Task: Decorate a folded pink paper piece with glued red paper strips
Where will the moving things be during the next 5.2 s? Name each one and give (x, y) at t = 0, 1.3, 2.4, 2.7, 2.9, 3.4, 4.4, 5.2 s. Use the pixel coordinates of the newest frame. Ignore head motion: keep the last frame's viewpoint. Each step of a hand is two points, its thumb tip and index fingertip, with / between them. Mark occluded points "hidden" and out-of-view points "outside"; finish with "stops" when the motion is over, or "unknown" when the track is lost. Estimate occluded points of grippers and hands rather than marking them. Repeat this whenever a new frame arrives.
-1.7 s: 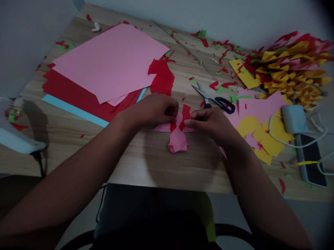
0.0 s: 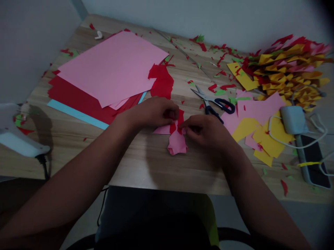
scissors with dark blue handles: (213, 103) (213, 103) (213, 103) (213, 103) (213, 103) (206, 110) (230, 130) (169, 203)
large red crepe paper piece: (162, 81) (162, 81) (162, 83) (190, 96) (206, 139) (149, 153) (118, 162) (151, 164)
left hand: (170, 121)/(175, 121) (169, 119)/(184, 109) (158, 80)/(156, 66) (183, 97)/(189, 68) (188, 141)/(207, 85) (156, 162)/(150, 151) (131, 170)/(135, 144) (155, 184)/(154, 167)
right hand: (186, 130)/(179, 130) (190, 126)/(180, 125) (217, 102)/(212, 97) (222, 96)/(196, 105) (245, 102)/(209, 101) (216, 95)/(206, 104) (223, 145)/(210, 132) (152, 238)/(155, 204)

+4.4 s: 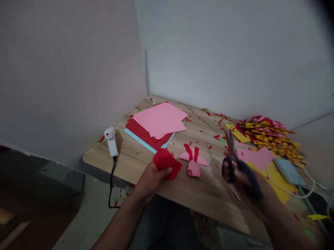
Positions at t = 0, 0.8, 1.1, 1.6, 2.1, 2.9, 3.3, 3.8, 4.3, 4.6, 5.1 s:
scissors with dark blue handles: (236, 165) (187, 230) (186, 236) (188, 234) (185, 236) (185, 226) (185, 222) (183, 221) (185, 236) (203, 240) (202, 203)
large red crepe paper piece: (167, 163) (179, 176) (179, 176) (179, 178) (179, 178) (177, 185) (175, 188) (171, 185) (171, 168) (169, 173) (169, 174)
tapered red paper strip: hidden hidden hidden hidden hidden hidden (186, 197) (186, 188) (182, 196) stops
left hand: (176, 167)/(174, 157) (183, 190)/(180, 180) (180, 190)/(178, 178) (180, 197)/(177, 182) (177, 192)/(176, 180) (175, 195)/(179, 179) (174, 197)/(177, 179) (169, 189)/(169, 172) (165, 170)/(170, 167) (171, 176)/(175, 166) (170, 178)/(176, 167)
right hand: (228, 165)/(219, 160) (181, 234)/(178, 217) (175, 234)/(177, 224) (183, 230)/(180, 228) (176, 232)/(175, 226) (177, 222)/(178, 231) (179, 217)/(176, 221) (181, 211)/(175, 215) (185, 242)/(176, 236) (194, 239)/(190, 223) (191, 204)/(191, 208)

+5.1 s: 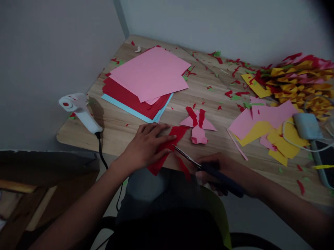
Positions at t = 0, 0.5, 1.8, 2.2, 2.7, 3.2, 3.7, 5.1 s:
scissors with dark blue handles: (205, 169) (215, 172) (281, 193) (268, 191) (295, 221) (259, 204) (253, 204) (261, 212)
large red crepe paper piece: (167, 146) (167, 142) (158, 136) stops
tapered red paper strip: (183, 167) (183, 167) (239, 175) (231, 161) (225, 159) (225, 165) (226, 156) (226, 160)
left hand: (169, 149)/(175, 137) (166, 144)/(172, 133) (268, 185)/(259, 178) (241, 156)/(235, 162) (231, 163)/(226, 154) (214, 171)/(219, 156) (225, 179)/(231, 164) (220, 178)/(229, 172)
right hand: (194, 178)/(194, 179) (206, 182)/(198, 172) (269, 207)/(240, 176) (257, 196)/(236, 175) (305, 211)/(263, 205) (256, 212)/(239, 190) (246, 210)/(234, 191) (256, 221)/(249, 198)

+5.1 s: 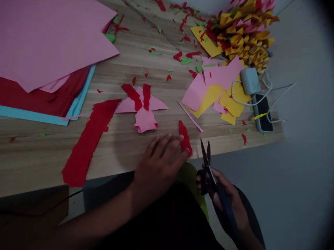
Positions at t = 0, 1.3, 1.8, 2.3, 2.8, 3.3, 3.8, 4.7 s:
scissors with dark blue handles: (212, 181) hidden (192, 186) (188, 190) (189, 184) (186, 185) (188, 183) (191, 184)
tapered red paper strip: (185, 138) (184, 139) (183, 139) (186, 141) (182, 140) (179, 138) (177, 144) (179, 144)
left hand: (178, 162)/(185, 152) (178, 155)/(182, 156) (178, 154)/(182, 157) (176, 155)/(181, 157) (177, 154)/(181, 157) (177, 154)/(181, 157) (173, 157)/(178, 160) (169, 150)/(179, 140)

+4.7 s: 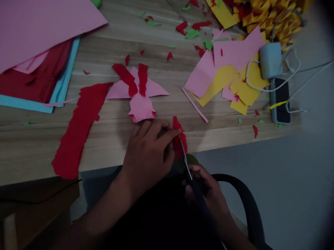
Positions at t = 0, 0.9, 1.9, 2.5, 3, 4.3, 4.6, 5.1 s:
scissors with dark blue handles: (192, 179) (192, 174) (191, 169) (191, 170) (190, 167) (195, 169) (193, 168) (194, 170)
tapered red paper strip: (180, 137) (182, 132) (182, 130) (183, 135) (185, 130) (186, 137) stops
left hand: (169, 143)/(179, 132) (172, 138)/(177, 124) (172, 137)/(176, 122) (174, 137)/(179, 119) (174, 139)/(179, 123) (166, 146)/(178, 139) stops
right hand: (181, 186)/(183, 171) (180, 179)/(183, 166) (179, 174)/(185, 164) (179, 177)/(184, 167) (178, 170)/(183, 165) (184, 173)/(185, 165) (183, 173)/(187, 163) (184, 175)/(189, 166)

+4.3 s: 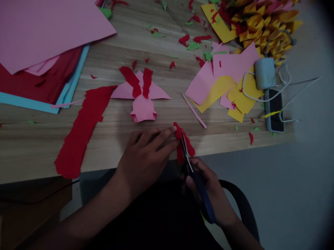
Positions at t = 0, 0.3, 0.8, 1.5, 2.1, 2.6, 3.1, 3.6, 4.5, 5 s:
scissors with dark blue handles: (193, 172) (192, 171) (192, 174) (191, 170) (191, 170) (190, 172) (205, 163) (217, 113) (227, 117) (227, 117)
tapered red paper strip: (185, 142) (186, 142) (186, 142) (186, 146) (189, 146) (189, 153) (192, 141) stops
thin red paper strip: hidden hidden hidden hidden (180, 144) (177, 146) (172, 144) (152, 153) (121, 142) (133, 94)
left hand: (165, 150)/(177, 143) (165, 149)/(177, 144) (166, 150)/(178, 144) (165, 150)/(178, 145) (166, 150)/(178, 146) (167, 153)/(174, 152) (165, 156)/(167, 156) (143, 151)/(145, 151) (120, 144)/(114, 131) (103, 87)/(102, 89)
right hand: (182, 176)/(183, 169) (181, 177)/(185, 167) (182, 179)/(187, 170) (181, 174)/(188, 170) (181, 171)/(184, 166) (178, 173)/(182, 165) (193, 164)/(201, 157) (217, 124)/(220, 111) (121, 142)/(139, 146) (158, 90)/(162, 98)

